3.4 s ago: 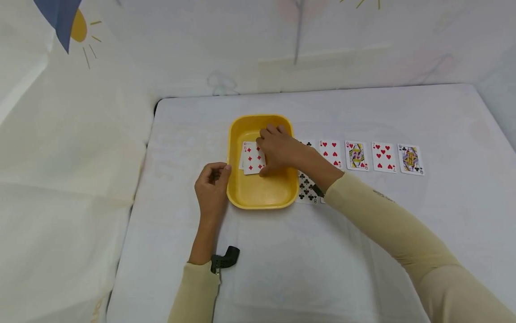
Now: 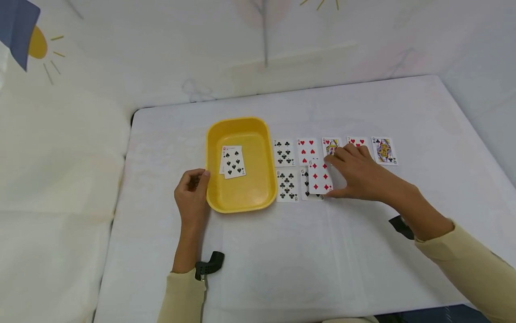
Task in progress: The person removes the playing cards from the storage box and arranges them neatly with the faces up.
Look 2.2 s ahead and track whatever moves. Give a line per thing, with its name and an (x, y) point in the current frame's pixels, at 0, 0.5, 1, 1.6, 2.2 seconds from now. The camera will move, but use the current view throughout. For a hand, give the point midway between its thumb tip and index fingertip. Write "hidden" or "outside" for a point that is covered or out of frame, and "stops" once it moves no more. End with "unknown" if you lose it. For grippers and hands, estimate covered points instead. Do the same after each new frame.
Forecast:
six of diamonds card: (320, 176) (331, 180) (338, 181) stops
right hand: (330, 181) (341, 185) (348, 186) (346, 181) (336, 174)

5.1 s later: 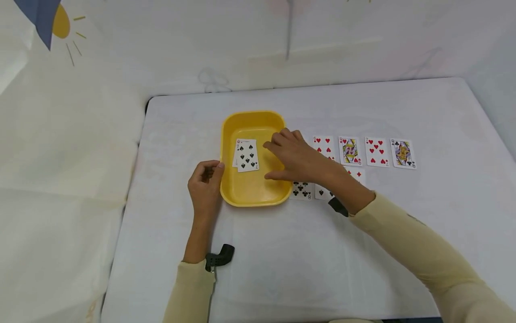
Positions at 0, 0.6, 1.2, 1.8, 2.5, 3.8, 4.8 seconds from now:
right hand: (266, 165) (257, 163) (250, 159) (250, 160) (250, 158) (251, 160) (254, 157)

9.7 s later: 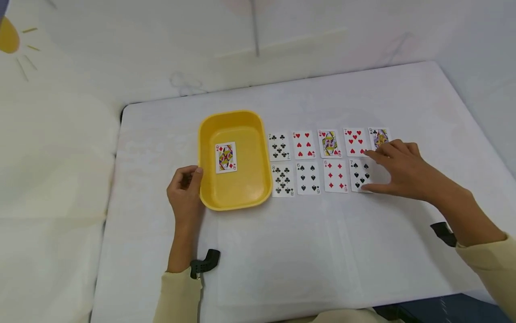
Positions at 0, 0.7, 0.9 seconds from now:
right hand: (369, 174) (329, 166) (317, 164)

